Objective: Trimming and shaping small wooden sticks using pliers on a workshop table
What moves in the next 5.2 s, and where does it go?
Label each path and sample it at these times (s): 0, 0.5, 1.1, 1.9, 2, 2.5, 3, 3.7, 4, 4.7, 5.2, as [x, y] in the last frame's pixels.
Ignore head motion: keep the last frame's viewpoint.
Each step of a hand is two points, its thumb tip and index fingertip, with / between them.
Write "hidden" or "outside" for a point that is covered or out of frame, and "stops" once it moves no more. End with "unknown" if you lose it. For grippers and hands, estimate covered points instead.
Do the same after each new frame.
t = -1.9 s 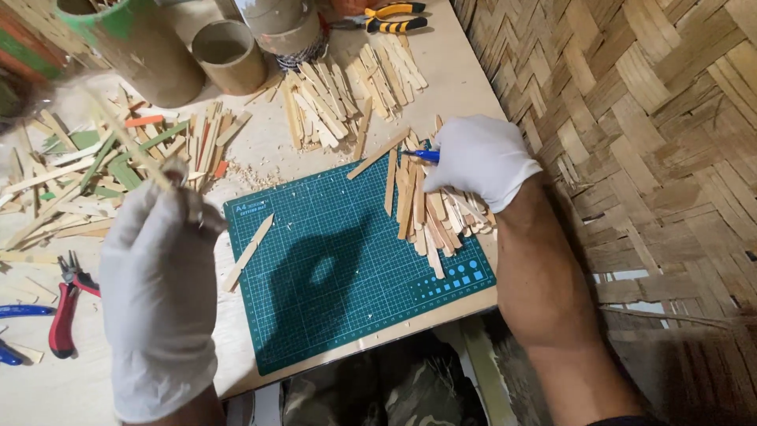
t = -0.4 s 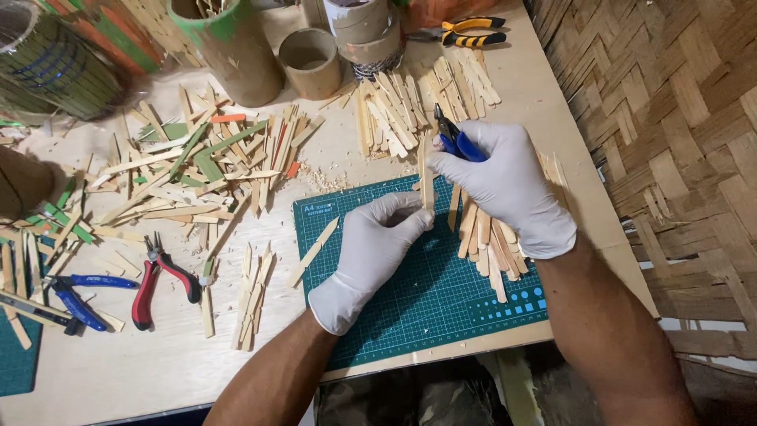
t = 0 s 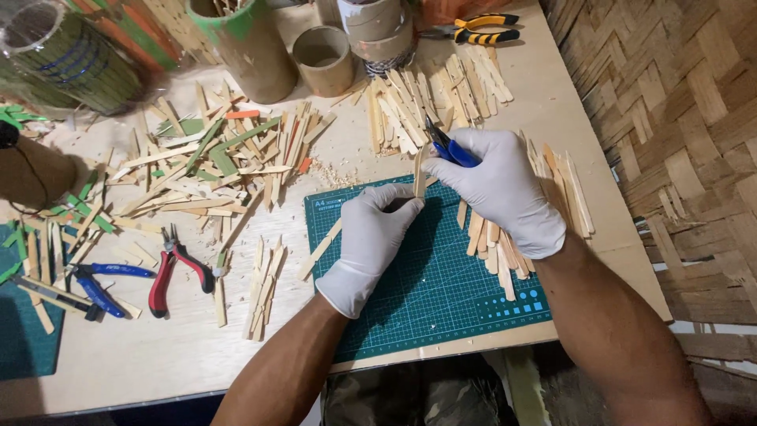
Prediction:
blue-handled cutting pliers: [447, 146] [436, 154] [440, 150] [448, 136] [447, 135] [442, 143] [453, 130] [442, 136] [435, 146] [427, 156] [431, 155]
left hand: [423, 202]/[418, 189] [415, 202]/[411, 193] [417, 203]/[412, 193] [425, 198]/[426, 179] [427, 198]/[429, 179] [424, 200]/[424, 186] [420, 192]/[416, 177] [413, 194]/[408, 177] [411, 193]/[407, 180] [408, 195]/[409, 188] [405, 196]/[410, 191]
right hand: [422, 160]/[434, 162] [416, 167]/[420, 169] [414, 176]/[416, 161] [423, 167]/[430, 157] [420, 167]/[426, 156] [415, 166]/[423, 161] [422, 156]/[428, 146] [407, 173]/[416, 167] [406, 177]/[415, 163] [409, 186]/[412, 174] [411, 181]/[415, 169]

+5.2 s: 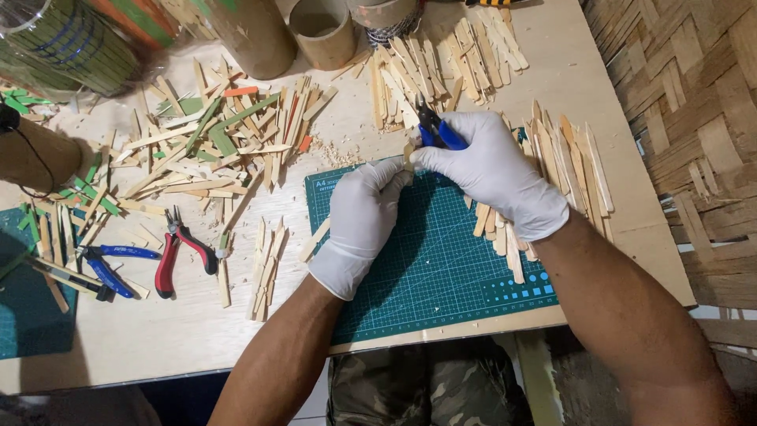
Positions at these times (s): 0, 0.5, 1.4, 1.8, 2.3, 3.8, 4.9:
blue-handled cutting pliers: [434, 128] [433, 126] [472, 93] [470, 95] [483, 84] [422, 160] [422, 160]
pointed wooden craft sticks: [408, 155] [408, 155] [433, 155] [435, 156] [444, 141] [382, 118] [382, 115]
left hand: [407, 173]/[413, 168] [407, 176]/[406, 169] [426, 191]/[445, 180] [438, 198]/[451, 199] [440, 187]/[448, 173] [388, 153]/[388, 141] [387, 156]/[385, 141]
right hand: [413, 157]/[417, 144] [407, 152]/[413, 137] [439, 129]/[442, 121] [436, 136]/[445, 128] [446, 118]/[452, 115] [413, 169]/[407, 146] [412, 161]/[417, 162]

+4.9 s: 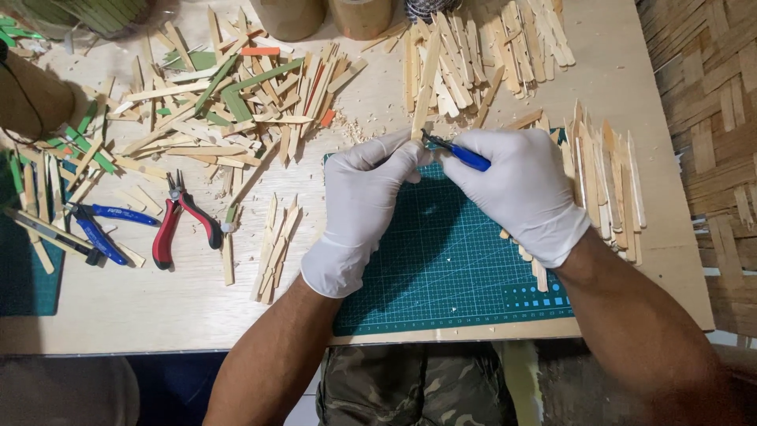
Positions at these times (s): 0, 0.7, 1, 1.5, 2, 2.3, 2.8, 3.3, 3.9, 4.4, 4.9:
blue-handled cutting pliers: [458, 151] [454, 147] [455, 146] [478, 133] [457, 132] [471, 121] [468, 129] [464, 138] [468, 151] [465, 154] [462, 156]
pointed wooden craft sticks: [423, 97] [417, 96] [417, 93] [407, 79] [401, 87] [406, 90] [406, 104] [402, 118] [411, 90] [420, 99] [422, 100]
left hand: [423, 144]/[422, 127] [418, 144]/[415, 124] [419, 140]/[413, 121] [416, 131]/[408, 114] [432, 137]/[423, 119] [428, 134]/[421, 112] [441, 148]/[442, 123] [434, 156]/[440, 157] [431, 142]/[420, 147] [434, 153]/[423, 154] [427, 155]/[422, 154]
right hand: [447, 151]/[452, 153] [440, 144]/[473, 166] [440, 142]/[477, 167] [459, 146]/[457, 126] [408, 157]/[428, 155] [419, 152]/[439, 152] [416, 166]/[421, 158] [423, 178]/[418, 166] [449, 160]/[451, 136] stops

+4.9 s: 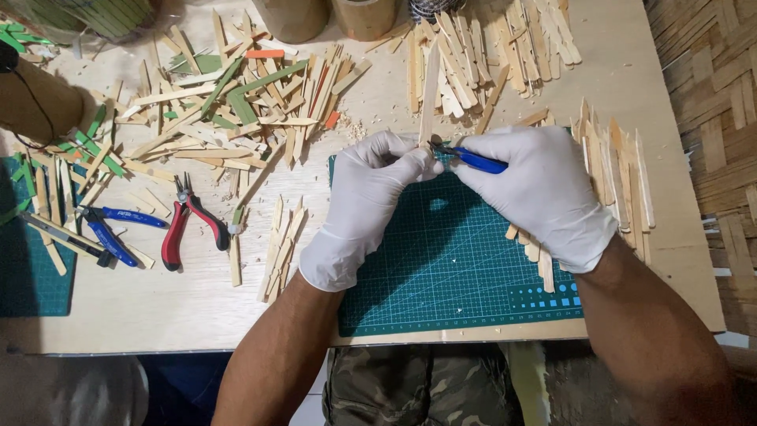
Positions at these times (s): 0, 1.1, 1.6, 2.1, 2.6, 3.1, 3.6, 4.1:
blue-handled cutting pliers: [468, 157] [469, 157] [465, 158] [453, 154] [458, 147] [474, 140] [511, 114] [552, 90]
pointed wooden craft sticks: [428, 102] [427, 99] [424, 100] [419, 100] [419, 94] [389, 92] [464, 152] [468, 160]
left hand: [433, 157]/[428, 156] [440, 157]/[432, 157] [437, 159]/[428, 156] [431, 157]/[419, 156] [435, 145]/[424, 146] [420, 133]/[414, 138] [467, 207]/[464, 223] [466, 213]/[466, 227]
right hand: [451, 165]/[454, 143] [459, 163]/[457, 153] [456, 161]/[466, 164] [452, 155]/[471, 163] [450, 146]/[461, 145] [465, 146]/[461, 128] [452, 163]/[469, 148] [496, 137]/[496, 105]

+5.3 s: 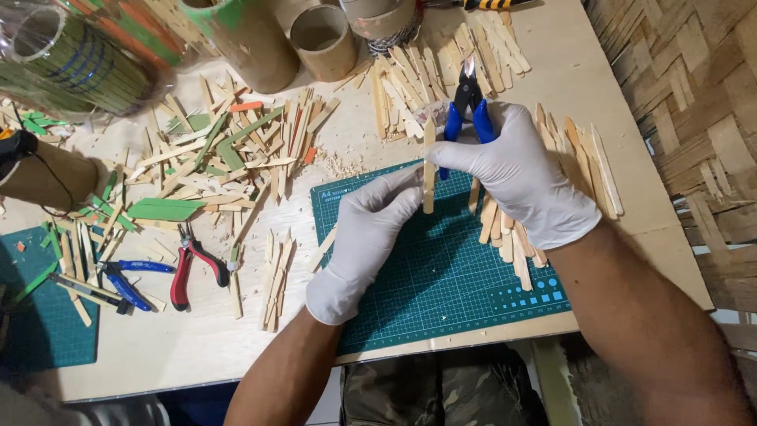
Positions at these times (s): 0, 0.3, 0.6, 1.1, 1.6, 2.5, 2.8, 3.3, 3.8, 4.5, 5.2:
blue-handled cutting pliers: [468, 106] [456, 119] [452, 122] [448, 122] [423, 172] [427, 171] [425, 171] [421, 170] [418, 170] [424, 165] [399, 160]
pointed wooden craft sticks: [429, 166] [417, 175] [415, 176] [408, 175] [379, 157] [384, 162] [381, 163] [380, 163] [379, 164] [368, 155] [343, 150]
left hand: [423, 193]/[423, 166] [420, 186]/[424, 175] [424, 184]/[425, 178] [417, 183]/[417, 177] [385, 166]/[383, 155] [388, 168]/[382, 154] [385, 166]/[380, 153] [385, 165]/[378, 154] [382, 167]/[378, 158] [378, 158]/[370, 149] [355, 150]/[351, 146]
right hand: [428, 151]/[431, 118] [416, 164]/[421, 139] [404, 165]/[417, 143] [403, 158]/[418, 144] [407, 176]/[401, 154] [415, 178]/[408, 153] [418, 180]/[409, 154] [414, 174]/[415, 168] [414, 168]/[425, 171] [397, 175]/[395, 161] [365, 191]/[376, 181]

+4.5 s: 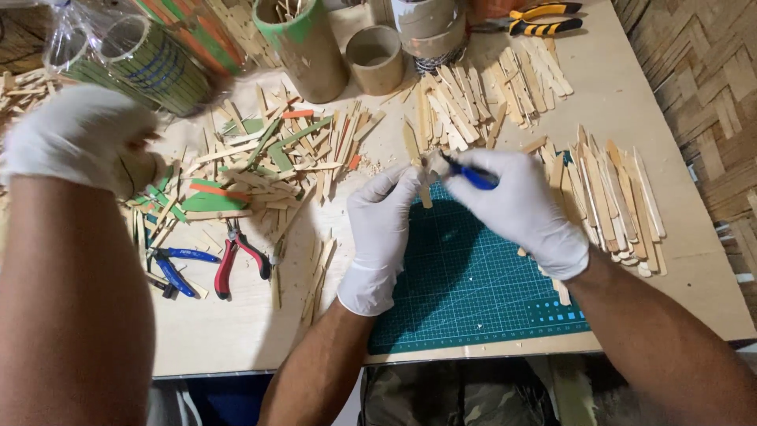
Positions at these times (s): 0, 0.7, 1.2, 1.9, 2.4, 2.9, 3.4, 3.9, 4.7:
blue-handled cutting pliers: [470, 174] [448, 168] [458, 166] [463, 167] [468, 168] [451, 195] [446, 200] [475, 172] [475, 158]
pointed wooden craft sticks: [416, 162] [393, 156] [408, 154] [409, 171] [418, 173] [409, 165] stops
left hand: [427, 165]/[418, 156] [406, 156]/[400, 153] [414, 155]/[413, 151] [392, 156]/[398, 145] [405, 159]/[402, 162] [377, 159]/[381, 176] [381, 159]/[388, 168] [384, 158]/[393, 168] [425, 170]/[434, 151]
right hand: [444, 182]/[442, 169] [414, 194]/[424, 186] [422, 195]/[430, 192] [433, 206]/[445, 206] [443, 197]/[449, 193] [431, 201]/[430, 189] [423, 206]/[426, 187] [442, 177]/[453, 144] [436, 184]/[438, 166]

